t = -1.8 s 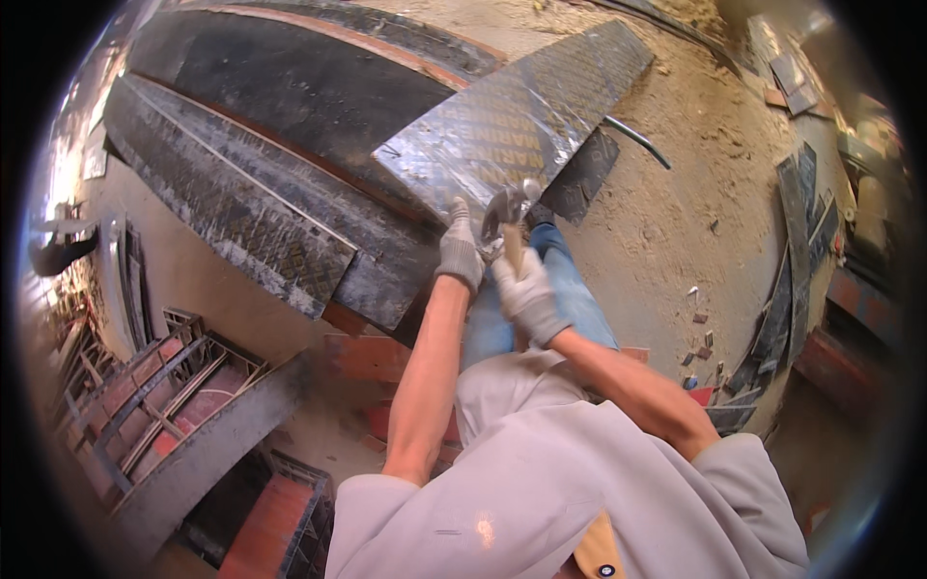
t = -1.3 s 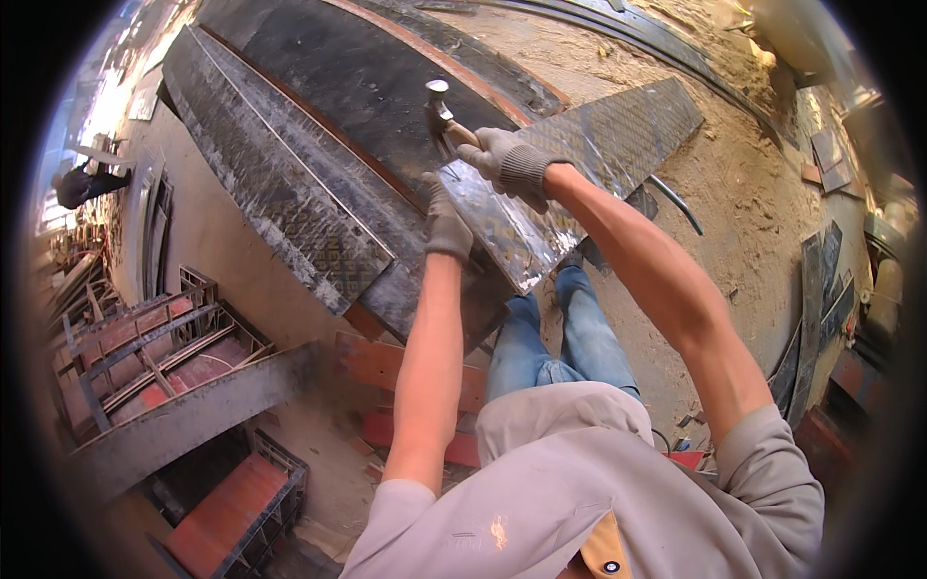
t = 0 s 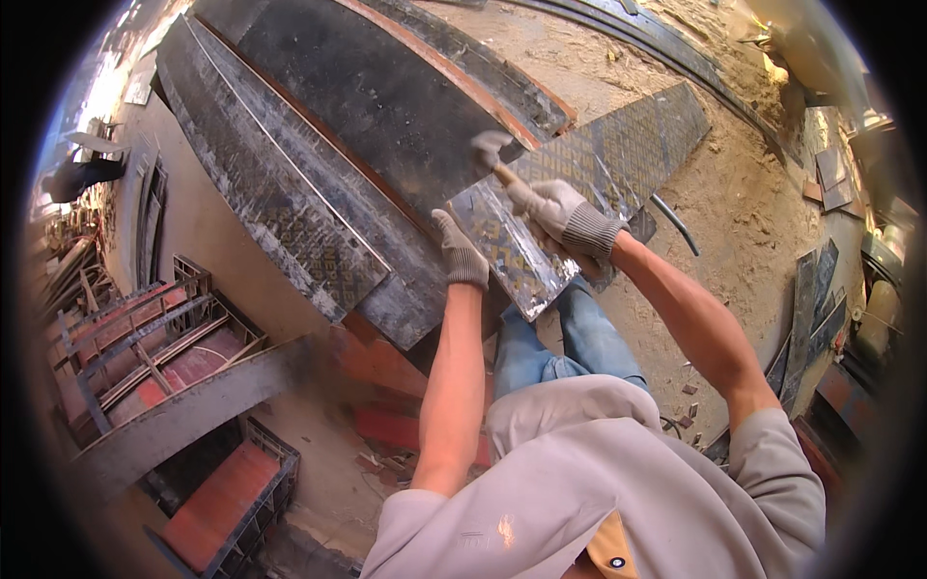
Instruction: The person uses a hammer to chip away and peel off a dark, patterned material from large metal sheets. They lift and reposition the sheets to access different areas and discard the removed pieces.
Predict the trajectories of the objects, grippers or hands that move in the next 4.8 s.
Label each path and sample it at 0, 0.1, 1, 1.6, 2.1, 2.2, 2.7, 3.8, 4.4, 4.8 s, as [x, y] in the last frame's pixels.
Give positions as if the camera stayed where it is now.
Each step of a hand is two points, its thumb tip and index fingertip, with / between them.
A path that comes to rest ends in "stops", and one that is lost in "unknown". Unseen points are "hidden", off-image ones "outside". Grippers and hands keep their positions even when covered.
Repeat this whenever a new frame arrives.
claw hammer with wooden handle: [514, 184] [507, 186] [518, 205] [533, 215] [551, 201] [540, 232] [547, 241] [595, 253] [641, 246] [640, 242]
short plywood panel with gold lettering: [587, 177] [587, 177] [605, 172] [619, 174] [619, 180] [623, 179] [621, 176] [619, 178] [608, 181] [622, 176]
left hand: [431, 211]/[465, 196] [430, 212]/[463, 197] [440, 202]/[477, 191] [448, 204]/[488, 195] [450, 208]/[493, 200] [450, 210]/[492, 202] [474, 211]/[500, 204] [472, 212]/[491, 206] [492, 221]/[490, 219] [488, 220]/[500, 218]
right hand: [510, 191]/[523, 221] [503, 196]/[518, 227] [515, 190]/[532, 226] [533, 196]/[537, 236] [546, 205]/[548, 234] [543, 220]/[543, 251] [546, 232]/[537, 259] [595, 255]/[584, 283] [643, 248]/[631, 271] [637, 230]/[634, 259]

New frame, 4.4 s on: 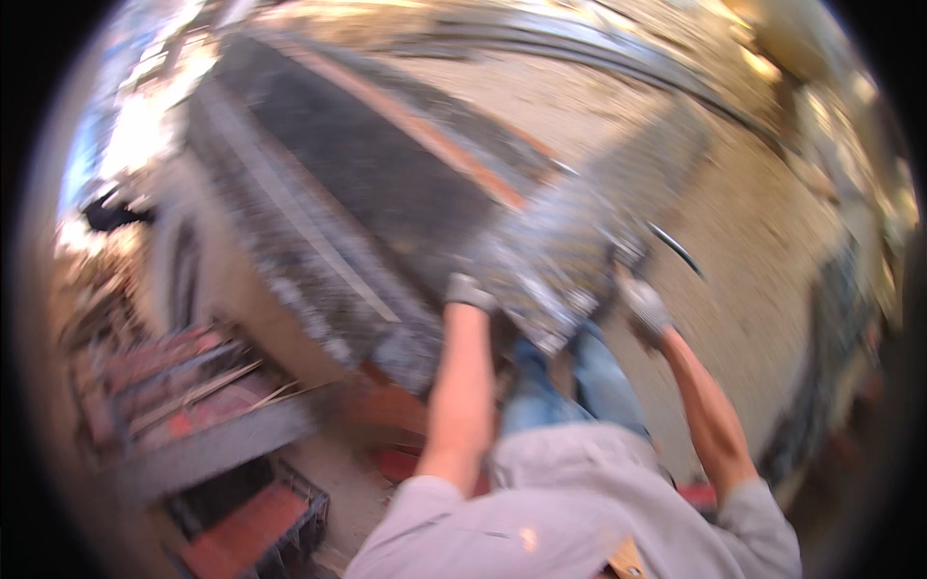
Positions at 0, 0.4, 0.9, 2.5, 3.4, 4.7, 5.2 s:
claw hammer with wooden handle: [627, 278] [632, 274] [630, 274] [644, 321] [650, 327] [642, 295] [629, 293]
short plywood panel with gold lettering: [591, 217] [608, 210] [606, 208] [610, 210] [606, 213] [598, 222] [606, 224]
left hand: [492, 269]/[493, 267] [491, 268]/[503, 265] [492, 260]/[507, 253] [491, 269]/[488, 259] [488, 270]/[492, 271] [549, 342]/[553, 339] [541, 320]/[547, 328]
right hand: [627, 279]/[622, 304] [626, 262]/[628, 292] [625, 257]/[630, 291] [646, 311]/[644, 342] [655, 316]/[651, 348] [643, 295]/[637, 317] [629, 276]/[632, 310]

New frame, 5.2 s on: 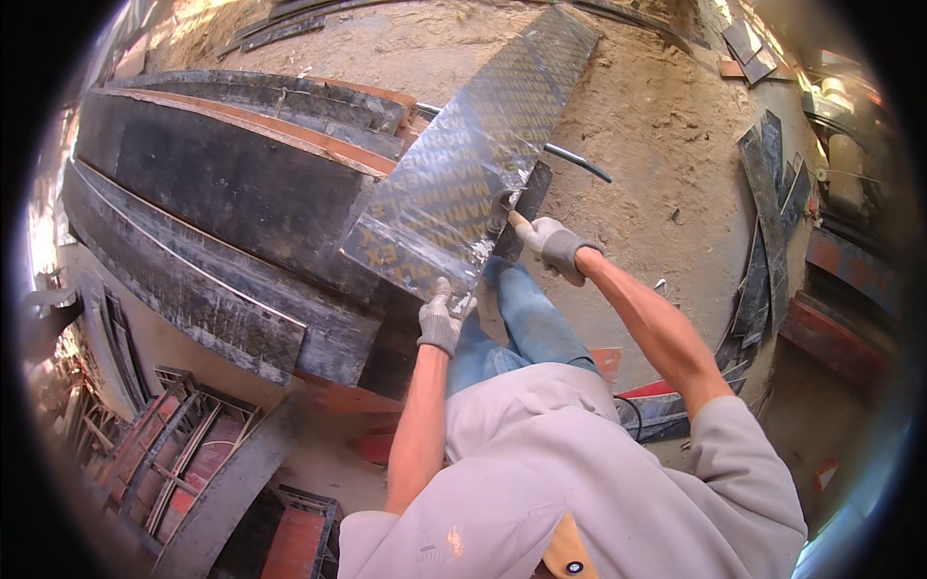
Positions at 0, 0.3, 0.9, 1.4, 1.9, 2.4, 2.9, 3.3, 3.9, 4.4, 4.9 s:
claw hammer with wooden handle: [524, 226] [522, 205] [520, 297] [514, 276] [485, 285] [496, 276] [492, 291] [504, 288] [606, 254] [666, 263] [699, 275]
short plywood panel with gold lettering: [478, 159] [472, 153] [469, 170] [467, 167] [467, 162] [469, 163] [471, 160] [471, 157] [559, 84] outside [610, 76]
left hand: [441, 278]/[451, 283] [440, 278]/[450, 282] [413, 286]/[445, 276] [409, 281]/[444, 274] [404, 284]/[441, 269] [398, 279]/[433, 258] [400, 275]/[440, 257] [410, 275]/[440, 264] [519, 150]/[533, 197] outside/[758, 54] [571, 129]/[565, 143]
right hand: [519, 208]/[535, 241] [518, 207]/[530, 236] [515, 296]/[508, 317] [505, 280]/[510, 298] [489, 287]/[502, 293] [493, 299]/[506, 299] [494, 304]/[510, 302] [503, 301]/[511, 302] [593, 257]/[595, 269] [654, 265]/[646, 274] [691, 263]/[690, 276]

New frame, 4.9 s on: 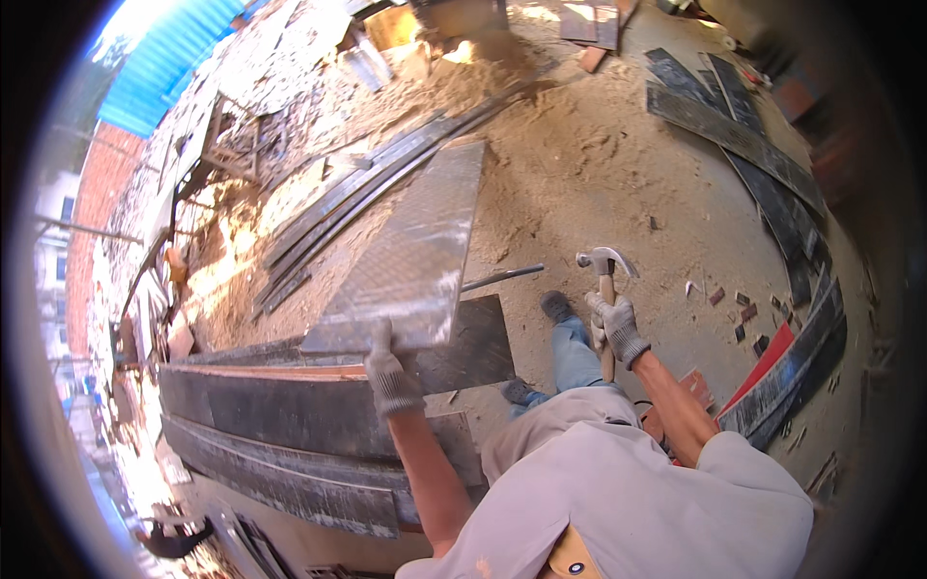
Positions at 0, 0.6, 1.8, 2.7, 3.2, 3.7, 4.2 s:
claw hammer with wooden handle: [607, 297] [600, 196] [652, 245] [803, 193] [761, 181] [800, 152] [855, 195]
short plywood panel with gold lettering: [413, 246] [468, 258] [573, 234] [754, 171] [691, 169] [709, 144] [753, 113]
left hand: [380, 321]/[396, 323] [487, 447]/[467, 435] [601, 371]/[563, 367] [793, 187]/[800, 190] [625, 188]/[623, 204] [656, 166]/[664, 173] [783, 114]/[785, 125]
right hand: [591, 295]/[598, 306] [587, 205]/[597, 212] [641, 248]/[642, 256] [800, 185]/[796, 199] [754, 174]/[756, 185] [793, 151]/[797, 154] [849, 181]/[853, 185]

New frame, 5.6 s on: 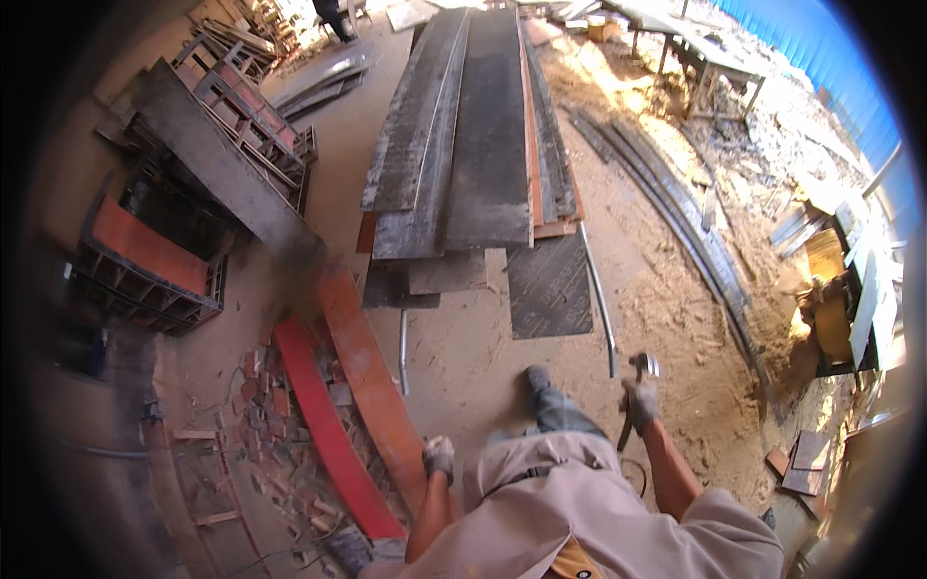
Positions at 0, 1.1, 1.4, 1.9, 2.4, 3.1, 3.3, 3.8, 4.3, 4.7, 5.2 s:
claw hammer with wooden handle: [636, 391] [544, 247] [536, 213] [527, 272] [549, 379] [598, 509] [598, 541] outside outside hidden outside
long smooth black panel: [490, 123] [490, 118] [488, 112] [485, 141] [492, 188] [500, 329] [510, 366] [565, 474] outside outside outside
left hand: [442, 440]/[446, 444] [448, 223]/[447, 245] [436, 225]/[433, 239] [449, 305]/[439, 299] [455, 357]/[436, 359] [442, 500]/[451, 498] [468, 536]/[476, 534] [513, 423]/[525, 422] [528, 506]/[530, 500] outside [533, 551]/[530, 546]
right hand: [626, 380]/[627, 388] [536, 236]/[536, 245] [517, 209]/[521, 219] [506, 262]/[521, 272] [543, 347]/[537, 368] [604, 490]/[602, 485] [609, 527]/[613, 524] outside unknown

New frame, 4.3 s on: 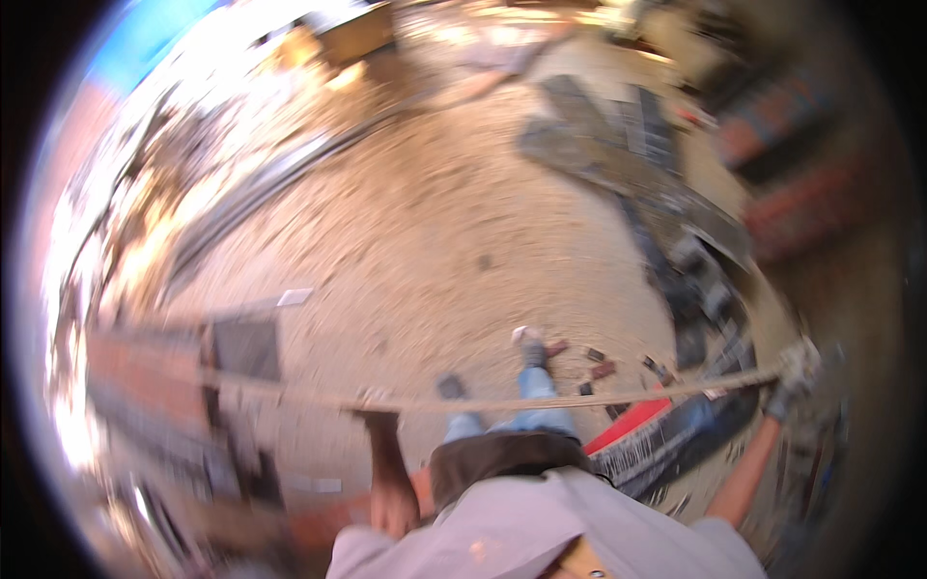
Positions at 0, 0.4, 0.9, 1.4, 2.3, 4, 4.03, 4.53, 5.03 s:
claw hammer with wooden handle: [797, 369] [851, 363] [663, 335] [553, 298] [294, 293] [232, 353] [235, 353] [240, 362] [239, 368]
long smooth black panel: [485, 402] [620, 228] [604, 168] stops
long dark lettered panel with white stains: [147, 442] [147, 442] [147, 442] [147, 442] [147, 442] [198, 397] stops
left hand: [398, 389]/[391, 386] [554, 251]/[552, 244] [465, 377]/[465, 378] [463, 494]/[478, 495] [256, 486]/[269, 493] [259, 410]/[279, 416] [259, 410]/[281, 417] [251, 409]/[271, 416] [245, 410]/[264, 419]
right hand: [802, 346]/[804, 338] [851, 345]/[857, 347] [655, 326]/[655, 327] [535, 305]/[542, 309] [289, 304]/[294, 301] [226, 348]/[231, 355] [229, 347]/[233, 355] [236, 363]/[239, 370] [233, 372]/[245, 377]

